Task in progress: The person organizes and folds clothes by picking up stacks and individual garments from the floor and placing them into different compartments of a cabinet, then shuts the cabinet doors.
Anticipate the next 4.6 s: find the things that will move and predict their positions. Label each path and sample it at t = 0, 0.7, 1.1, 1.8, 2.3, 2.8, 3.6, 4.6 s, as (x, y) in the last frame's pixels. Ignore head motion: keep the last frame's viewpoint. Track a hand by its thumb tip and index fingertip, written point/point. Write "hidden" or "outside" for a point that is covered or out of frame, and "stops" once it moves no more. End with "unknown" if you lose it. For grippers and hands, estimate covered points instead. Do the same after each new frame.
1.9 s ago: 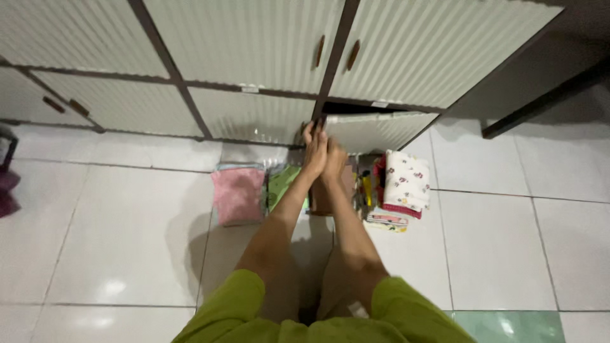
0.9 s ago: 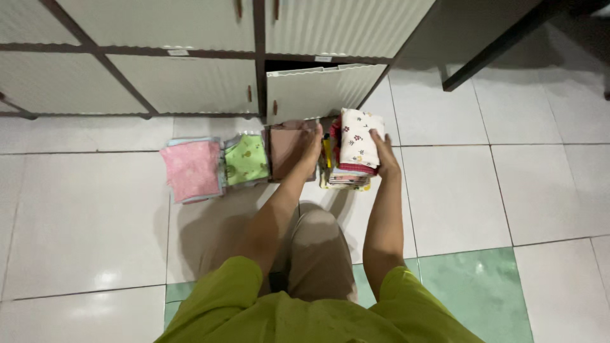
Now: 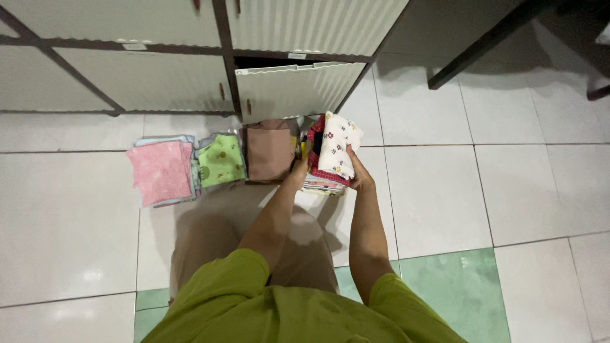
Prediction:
ribbed cream cabinet door: (294, 91) (294, 91) (294, 91) (294, 91) (306, 116) (311, 122) (357, 144) (371, 147)
clothes stack with white floral top: (332, 152) (295, 152) (260, 155) (225, 163) (230, 175) stops
left hand: (311, 146)/(314, 154) (272, 150)/(285, 156) (236, 153)/(250, 155) (192, 160)/(200, 154) (239, 163)/(231, 141) (247, 177)/(239, 153) (244, 172)/(234, 151) (217, 157)/(201, 148)
right hand: (350, 145)/(335, 151) (310, 144)/(313, 144) (270, 148)/(275, 144) (240, 146)/(265, 136) (265, 103)/(268, 77) (271, 115)/(277, 111) (389, 175)/(388, 167) (333, 175)/(339, 168)

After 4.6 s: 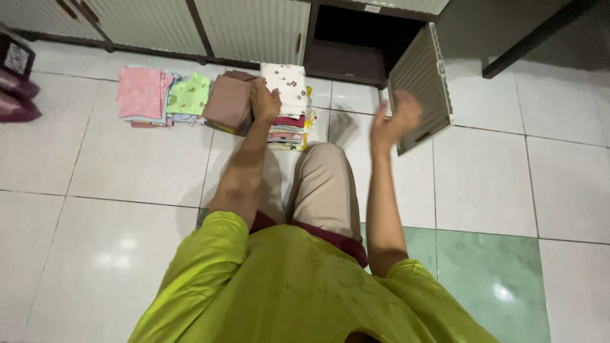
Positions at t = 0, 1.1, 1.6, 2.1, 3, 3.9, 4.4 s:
clothes stack with white floral top: (286, 101) (286, 101) (286, 101) (292, 103) (284, 105) (341, 70) (368, 34)
left hand: (276, 89)/(264, 78) (287, 105)/(268, 82) (281, 93)/(274, 80) (289, 88)/(268, 81) (272, 94)/(273, 86) (331, 69)/(314, 53) (363, 14)/(347, 6)
right hand: (387, 104)/(394, 94) (298, 110)/(314, 87) (285, 99)/(285, 84) (298, 90)/(321, 75) (310, 118)/(299, 121) (356, 76)/(341, 75) (396, 28)/(379, 27)

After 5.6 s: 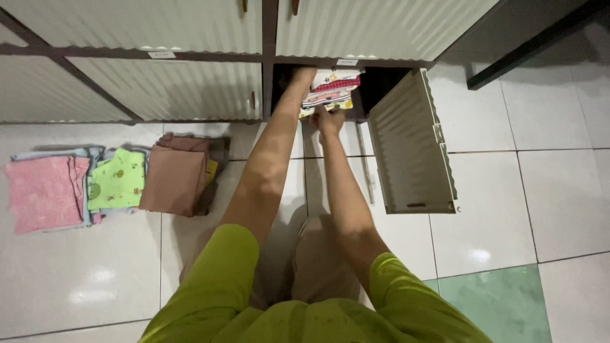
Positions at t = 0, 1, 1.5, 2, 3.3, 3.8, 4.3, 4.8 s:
clothes stack with white floral top: (332, 91) (326, 86) (336, 76) hidden (337, 52) stops
clothes stack with pink top: (48, 191) (48, 191) (48, 191) (48, 191) (48, 191) (48, 191) (48, 191) (35, 178)
left hand: (316, 57)/(316, 57) (299, 62)/(310, 62) (314, 43)/(321, 46) (320, 22)/(322, 21) (243, 127)/(247, 108) (98, 171)/(103, 147) outside (16, 180)/(4, 191)
right hand: (319, 106)/(328, 105) (316, 55)/(334, 56) (316, 39)/(341, 32) (352, 26)/(359, 25) (293, 127)/(310, 100) (152, 168)/(169, 135) (35, 192)/(43, 163) (49, 198)/(58, 173)

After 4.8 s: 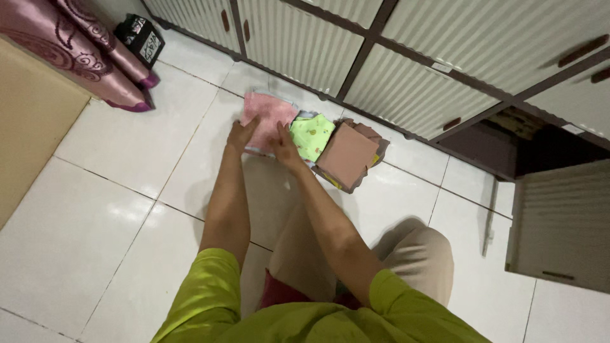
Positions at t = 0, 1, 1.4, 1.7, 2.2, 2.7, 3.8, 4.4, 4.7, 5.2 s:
clothes stack with pink top: (266, 121) (263, 129) (248, 140) (275, 141) (444, 197) (549, 190) (580, 146) (589, 146) (585, 144) (593, 136)
left hand: (260, 117)/(238, 120) (256, 134)/(254, 132) (236, 145)/(243, 143) (258, 157)/(264, 149) (436, 205)/(431, 172) (545, 187)/(531, 168) (568, 142)/(553, 123) (585, 145)/(576, 113) (582, 141)/(580, 112) (588, 131)/(588, 109)
right hand: (271, 139)/(280, 124) (310, 137)/(304, 141) (306, 155)/(288, 172) (323, 159)/(293, 161) (492, 203)/(460, 184) (606, 197)/(561, 188) (609, 158)/(609, 155) (583, 161)/(592, 165) (582, 157)/(586, 162) (586, 148)/(593, 156)

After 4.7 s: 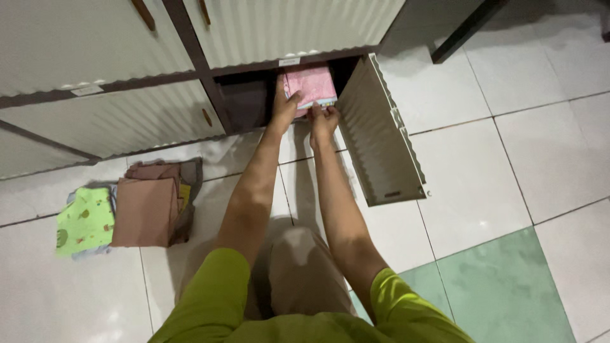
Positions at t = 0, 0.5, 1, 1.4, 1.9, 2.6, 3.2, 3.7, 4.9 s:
clothes stack with pink top: (309, 89) (315, 79) stops
clothes stack with green patterned top: (85, 222) (85, 222) (85, 222) (85, 222) (85, 222) (85, 222) (85, 222) (85, 222) (114, 204)
clothes stack with brown top: (152, 207) (152, 207) (152, 207) (152, 207) (152, 207) (152, 207) (164, 186) (170, 183) (188, 235)
left hand: (302, 90)/(283, 66) (306, 75)/(297, 54) (308, 63)/(296, 49) (302, 52)/(291, 44) (301, 64)/(295, 60) (163, 174)/(163, 166) (132, 204)/(113, 196) (149, 201)/(122, 190) (81, 215)/(87, 219)
right hand: (315, 101)/(326, 99) (319, 88)/(333, 88) (318, 80)/(323, 79) (317, 87)/(331, 83) (305, 98)/(316, 69) (202, 171)/(205, 150) (142, 206)/(160, 189) (155, 195)/(186, 179) (102, 204)/(108, 209)

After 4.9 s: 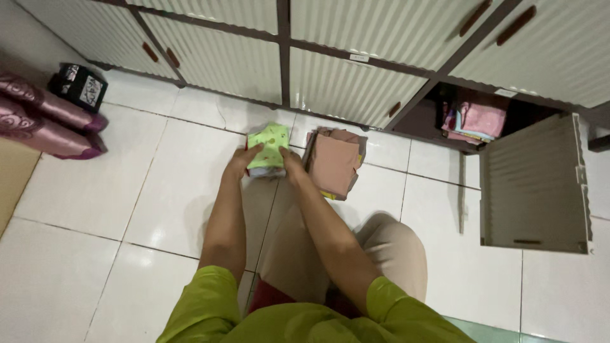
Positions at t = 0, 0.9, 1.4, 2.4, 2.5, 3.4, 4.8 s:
clothes stack with green patterned top: (268, 149) (341, 161) (340, 158) (383, 165) (399, 162) (456, 113) (449, 102)
clothes stack with brown top: (335, 162) (335, 162) (335, 162) (373, 200) (388, 196) (447, 148) (452, 134)
left hand: (262, 145)/(258, 150) (336, 162)/(329, 139) (337, 153)/(320, 137) (385, 167)/(366, 150) (405, 166)/(392, 142) (456, 111)/(436, 101) (469, 112)/(482, 90)
right hand: (279, 144)/(274, 150) (355, 168)/(357, 161) (353, 166)/(374, 173) (407, 170)/(393, 170) (424, 169)/(410, 168) (486, 120)/(466, 120) (449, 133)/(448, 132)

